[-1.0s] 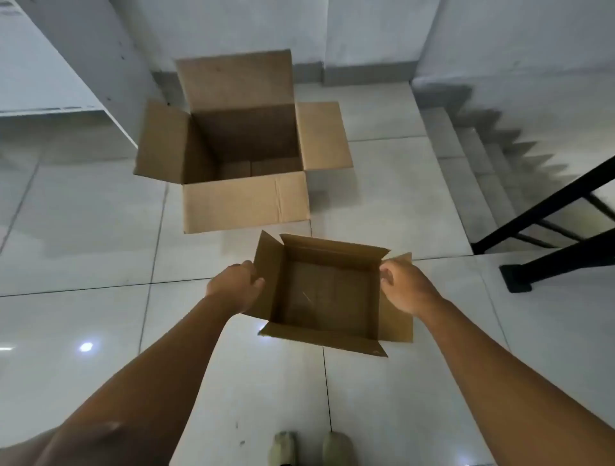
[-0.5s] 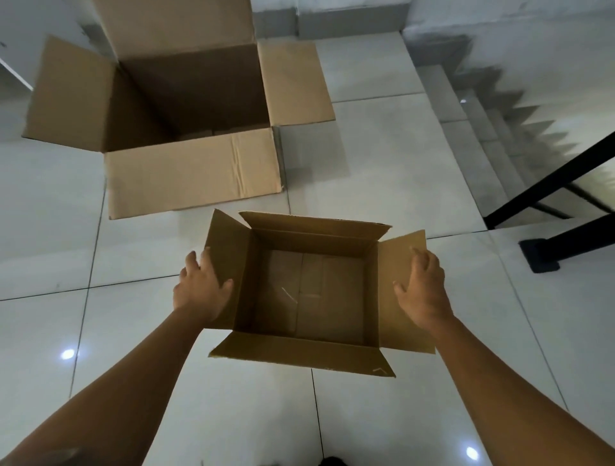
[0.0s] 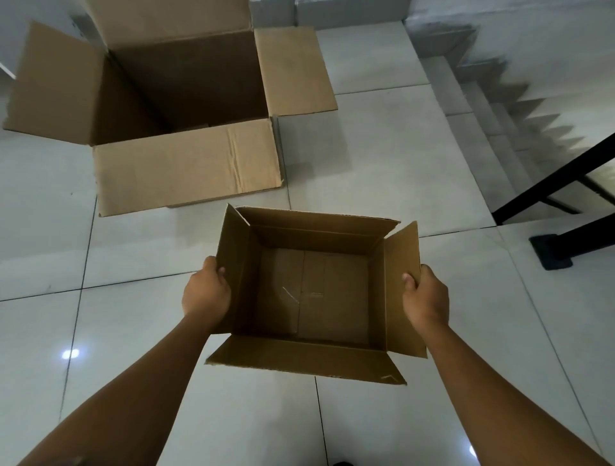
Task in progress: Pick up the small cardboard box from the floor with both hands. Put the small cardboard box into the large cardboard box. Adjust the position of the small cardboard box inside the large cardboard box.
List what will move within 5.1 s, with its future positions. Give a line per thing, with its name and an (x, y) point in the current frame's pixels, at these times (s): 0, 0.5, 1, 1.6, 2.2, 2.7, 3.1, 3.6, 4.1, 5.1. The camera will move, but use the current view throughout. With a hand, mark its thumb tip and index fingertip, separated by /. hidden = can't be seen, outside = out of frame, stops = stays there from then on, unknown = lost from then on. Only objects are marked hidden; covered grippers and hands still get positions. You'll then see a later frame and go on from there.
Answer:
small cardboard box: (314, 291) (344, 292) outside outside (136, 21) (162, 71) (149, 62) (149, 62) (132, 40) (102, 12)
large cardboard box: (183, 94) (183, 94) (183, 94) (183, 94) (183, 94) (183, 94) (183, 94) (172, 83) (150, 52) (118, 23)
left hand: (217, 267)/(213, 270) (192, 239)/(190, 247) outside outside (61, 41)/(62, 53) (88, 100)/(90, 92) (105, 115)/(98, 110) (107, 120)/(84, 114) (81, 83)/(43, 75) (39, 42)/(19, 41)
right hand: (407, 275)/(414, 273) (488, 252)/(492, 256) outside outside (235, 21)/(244, 34) (259, 78)/(260, 73) (242, 94)/(253, 83) (231, 106)/(263, 88) (203, 69)/(231, 49) (153, 42)/(187, 20)

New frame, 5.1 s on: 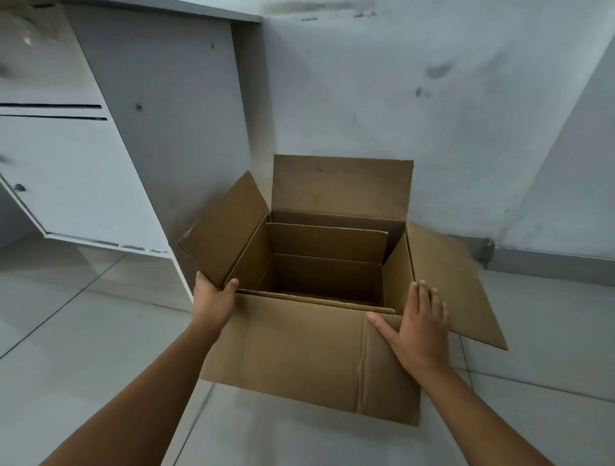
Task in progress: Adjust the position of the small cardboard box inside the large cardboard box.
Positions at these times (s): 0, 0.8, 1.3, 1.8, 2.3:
small cardboard box: (322, 265) (286, 220) (291, 215) stops
large cardboard box: (327, 269) (291, 227) (294, 221) stops
left hand: (234, 277)/(214, 268) (255, 251)/(238, 229) (258, 246)/(245, 224) stops
right hand: (370, 312)/(415, 284) (322, 249)/(359, 230) (323, 243)/(358, 224) (341, 253)/(356, 226) (343, 252)/(356, 229)

